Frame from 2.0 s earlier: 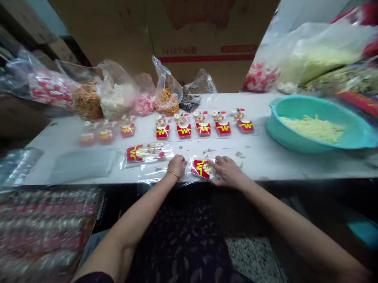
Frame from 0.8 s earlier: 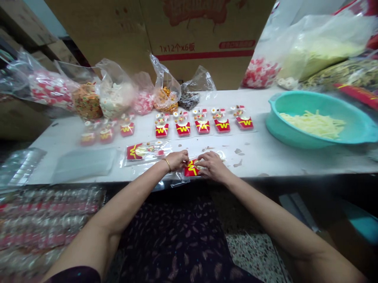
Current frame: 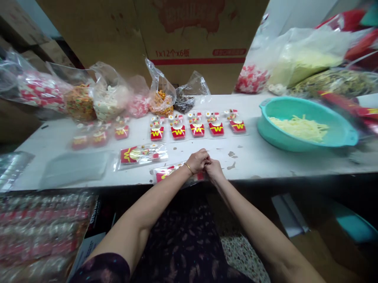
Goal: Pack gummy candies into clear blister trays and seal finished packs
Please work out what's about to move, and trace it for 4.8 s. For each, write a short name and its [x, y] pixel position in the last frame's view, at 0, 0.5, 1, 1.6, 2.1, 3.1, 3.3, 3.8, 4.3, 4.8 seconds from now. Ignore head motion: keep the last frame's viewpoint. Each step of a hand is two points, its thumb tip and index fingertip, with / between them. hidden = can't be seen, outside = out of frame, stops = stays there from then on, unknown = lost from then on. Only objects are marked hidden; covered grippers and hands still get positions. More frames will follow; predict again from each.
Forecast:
clear blister tray of gummies with red fries carton: [180, 173] [180, 175] [179, 174] [179, 174] [180, 173] [174, 174] [146, 152] [148, 152] [145, 150] [139, 148]
clear plastic sleeve: [178, 174] [180, 175] [179, 174] [179, 174] [181, 173] [177, 173] [148, 151] [149, 152] [147, 150] [140, 149]
clear blister tray of gummies with red fries carton: [177, 127] [177, 127] [177, 127] [177, 127] [177, 127] [177, 127] [177, 127] [178, 129] [182, 164] [186, 167]
left hand: [207, 160]/[210, 163] [178, 192]/[176, 162] [180, 190]/[177, 164] unknown
right hand: [201, 163]/[201, 165] [198, 171]/[196, 167] [198, 173]/[192, 173] [198, 166]/[199, 170] [197, 171]/[193, 168] [200, 166]/[199, 172] [201, 168]/[201, 172] [179, 142]/[178, 141] [166, 181]/[167, 185] [197, 173]/[179, 159]

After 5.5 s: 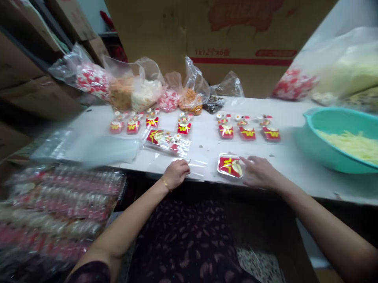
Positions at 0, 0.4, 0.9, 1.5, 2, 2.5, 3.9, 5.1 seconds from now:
clear blister tray of gummies with red fries carton: [241, 167] [260, 170] [252, 164] [240, 169] [233, 174] [229, 173] [232, 172] [223, 173]
clear plastic sleeve: [179, 167] [196, 168] [198, 169] [192, 171] [187, 169] [188, 170] [186, 170] [183, 169]
left hand: [189, 171]/[190, 173] [213, 165]/[210, 163] [216, 166]/[217, 167] [210, 161]/[210, 158] [206, 157]/[208, 159] [203, 160]/[209, 157] [203, 158]/[205, 158] [202, 166]/[208, 163]
right hand: [244, 180]/[239, 158] [261, 183]/[262, 160] [250, 175]/[252, 153] [242, 182]/[238, 159] [240, 187]/[230, 164] [236, 185]/[225, 163] [239, 184]/[228, 162] [232, 183]/[219, 164]

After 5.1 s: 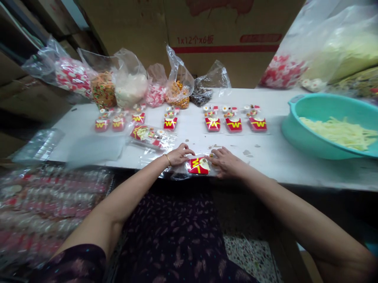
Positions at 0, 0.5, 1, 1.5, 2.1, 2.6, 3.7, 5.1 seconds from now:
clear blister tray of gummies with red fries carton: [207, 165] [207, 165] [223, 156] [233, 156] [231, 155] [211, 164] [197, 213] [186, 213]
clear plastic sleeve: [168, 164] [172, 175] [170, 173] [178, 178] [177, 183] [172, 182] [149, 225] [142, 236]
left hand: [187, 159]/[194, 156] [198, 162]/[198, 163] [187, 152]/[186, 154] [190, 161]/[190, 164] [173, 173]/[175, 177] [178, 177]/[178, 180] [164, 204]/[160, 214] [164, 215]/[170, 209]
right hand: [217, 175]/[204, 156] [214, 176]/[204, 155] [228, 168]/[223, 147] [193, 181]/[191, 173] [224, 167]/[228, 141] [219, 177]/[211, 151] [211, 224]/[194, 199] [200, 223]/[182, 199]

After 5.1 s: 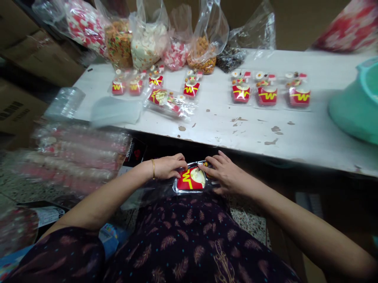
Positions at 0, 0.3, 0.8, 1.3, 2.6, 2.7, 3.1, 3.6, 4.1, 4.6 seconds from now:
clear blister tray of gummies with red fries carton: [202, 178] [199, 176] [209, 161] [216, 147] [163, 91] [168, 96] stops
clear plastic sleeve: [159, 189] [166, 187] [184, 168] [209, 148] [166, 94] [170, 97] stops
left hand: [180, 176]/[186, 172] [193, 173]/[192, 174] [207, 157]/[205, 159] [243, 136]/[249, 121] [174, 114]/[178, 97] [182, 121]/[185, 105] [218, 142]/[224, 130] [278, 154]/[286, 143] [278, 155]/[282, 143] [308, 154]/[299, 140]
right hand: [213, 188]/[198, 165] [209, 187]/[195, 163] [234, 149]/[229, 153] [234, 136]/[232, 141] [213, 135]/[216, 126] [213, 135]/[215, 126] [227, 155]/[228, 146] outside/[356, 281] outside outside

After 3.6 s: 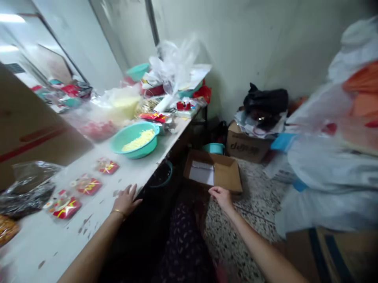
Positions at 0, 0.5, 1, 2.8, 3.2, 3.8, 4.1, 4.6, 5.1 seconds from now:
black smartphone: hidden hidden hidden [260, 126] [217, 133] [106, 187] [66, 213] [58, 202] [63, 190]
left hand: [138, 198]/[135, 188] [136, 200]/[133, 191] [143, 182]/[138, 179] [237, 161]/[231, 167] [203, 129]/[213, 130] [62, 202]/[108, 169] outside/[68, 191] outside/[56, 187] outside/[59, 176]
right hand: [209, 191]/[209, 192] [238, 221]/[239, 219] [246, 193]/[249, 195] [260, 133]/[263, 133] [229, 131]/[222, 138] [150, 176]/[143, 182] [150, 168]/[150, 174] [148, 161]/[149, 167] [142, 155]/[139, 160]

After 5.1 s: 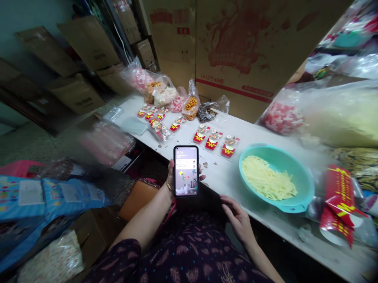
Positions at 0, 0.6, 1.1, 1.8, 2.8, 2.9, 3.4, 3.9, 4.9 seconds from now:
black smartphone: [186, 171] [189, 173] [188, 176] [180, 160] [181, 163] [182, 162] [189, 170] [187, 170] [188, 165]
left hand: [171, 158]/[197, 159] [173, 160]/[202, 167] [171, 162]/[196, 161] [163, 151]/[189, 151] [165, 151]/[190, 149] [165, 151]/[190, 149] [174, 156]/[196, 154] [172, 154]/[199, 158] [172, 151]/[198, 154]
right hand: [223, 205]/[220, 200] [194, 206]/[194, 194] [198, 172]/[200, 157] [178, 205]/[177, 192] [210, 185]/[208, 175] [208, 188]/[206, 179] [187, 179]/[188, 167] [208, 181]/[208, 165] [186, 202]/[184, 190]

